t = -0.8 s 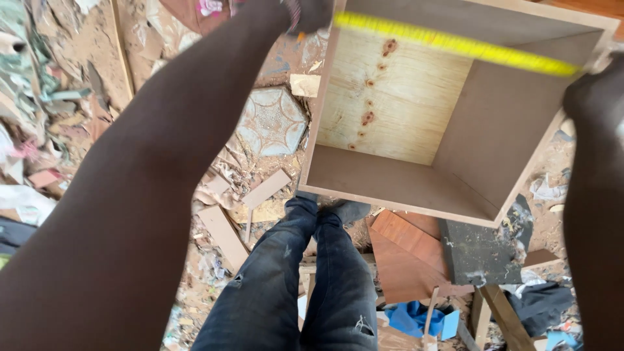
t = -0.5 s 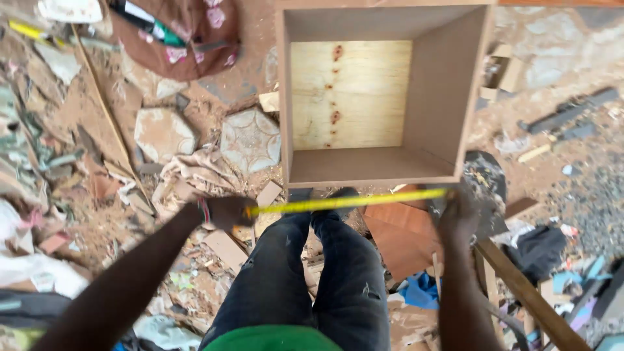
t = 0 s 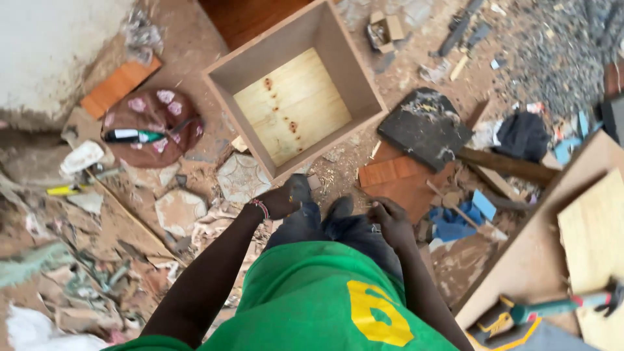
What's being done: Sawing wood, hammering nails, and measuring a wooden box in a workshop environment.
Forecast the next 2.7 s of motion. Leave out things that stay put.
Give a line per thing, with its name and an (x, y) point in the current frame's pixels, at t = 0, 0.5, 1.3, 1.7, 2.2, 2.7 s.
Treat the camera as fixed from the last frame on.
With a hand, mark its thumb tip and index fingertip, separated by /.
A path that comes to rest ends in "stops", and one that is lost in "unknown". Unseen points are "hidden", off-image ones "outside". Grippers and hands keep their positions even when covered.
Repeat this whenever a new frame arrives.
yellow and black tape measure: (293, 197) (319, 224) (374, 293) (374, 297) (331, 280) (327, 282)
left hand: (301, 210)/(297, 191) (335, 225)/(328, 222) (391, 287)/(396, 292) (393, 293)/(393, 292) (337, 279)/(341, 282) (341, 272)/(338, 278)
right hand: (373, 202)/(368, 204) (387, 260)/(376, 253) (425, 341)/(419, 332) outside outside outside

